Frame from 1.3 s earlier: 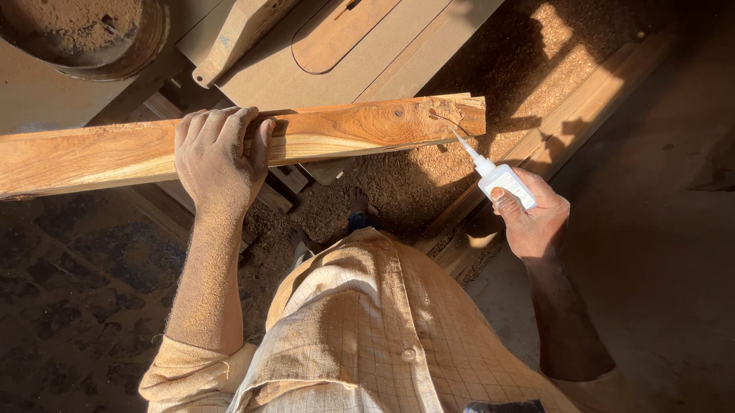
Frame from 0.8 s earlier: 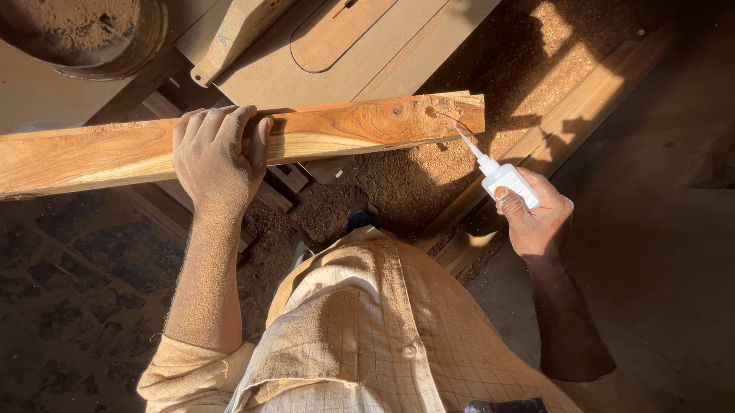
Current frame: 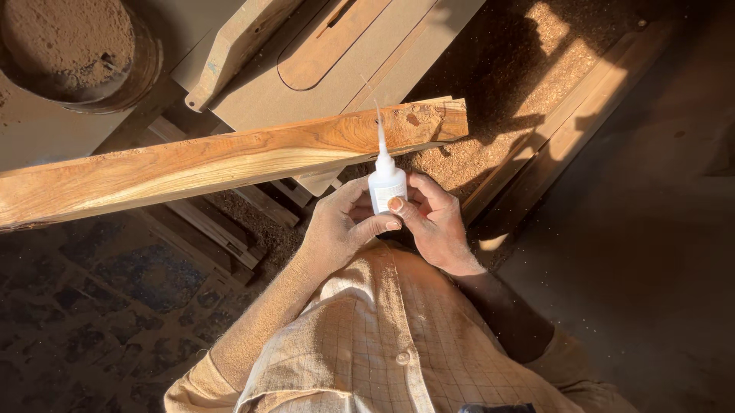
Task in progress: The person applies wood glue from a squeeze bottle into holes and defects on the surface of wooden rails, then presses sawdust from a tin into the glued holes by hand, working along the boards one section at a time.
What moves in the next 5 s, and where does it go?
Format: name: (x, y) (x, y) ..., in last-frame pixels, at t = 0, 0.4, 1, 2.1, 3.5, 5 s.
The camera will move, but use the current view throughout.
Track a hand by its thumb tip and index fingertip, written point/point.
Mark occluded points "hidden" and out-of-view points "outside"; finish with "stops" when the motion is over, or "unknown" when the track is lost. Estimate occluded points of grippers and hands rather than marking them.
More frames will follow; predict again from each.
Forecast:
white glue squeeze bottle: (387, 188) (287, 149) (258, 123) (240, 152) (506, 161) (509, 155)
left hand: (398, 222)/(386, 175) (313, 169)/(295, 144) (287, 138)/(262, 118) (275, 163)/(242, 144) (271, 200)/(222, 130) (263, 193)/(228, 131)
right hand: (393, 202)/(392, 178) (408, 169)/(459, 115) (401, 180)/(442, 112) (444, 144)/(407, 127) (517, 163)/(504, 151) (512, 157)/(506, 143)

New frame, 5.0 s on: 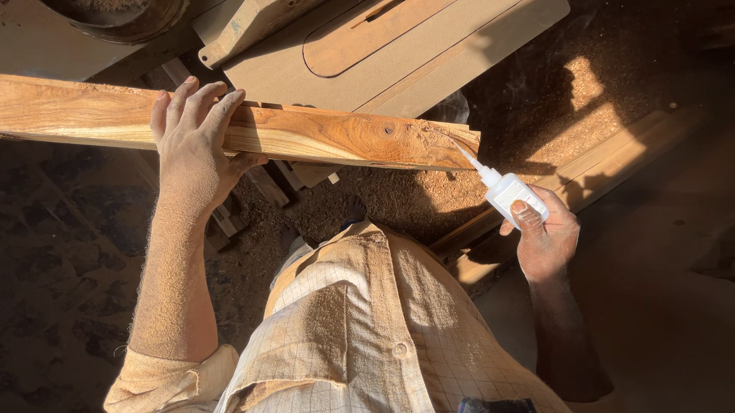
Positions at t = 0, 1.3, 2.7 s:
white glue squeeze bottle: (514, 198) (453, 195) (188, 130)
left hand: (259, 166)/(240, 94) (380, 233)/(370, 196) (203, 150)/(204, 119)
right hand: (518, 202)/(515, 186) (460, 213)/(458, 187) (438, 88)/(444, 83)

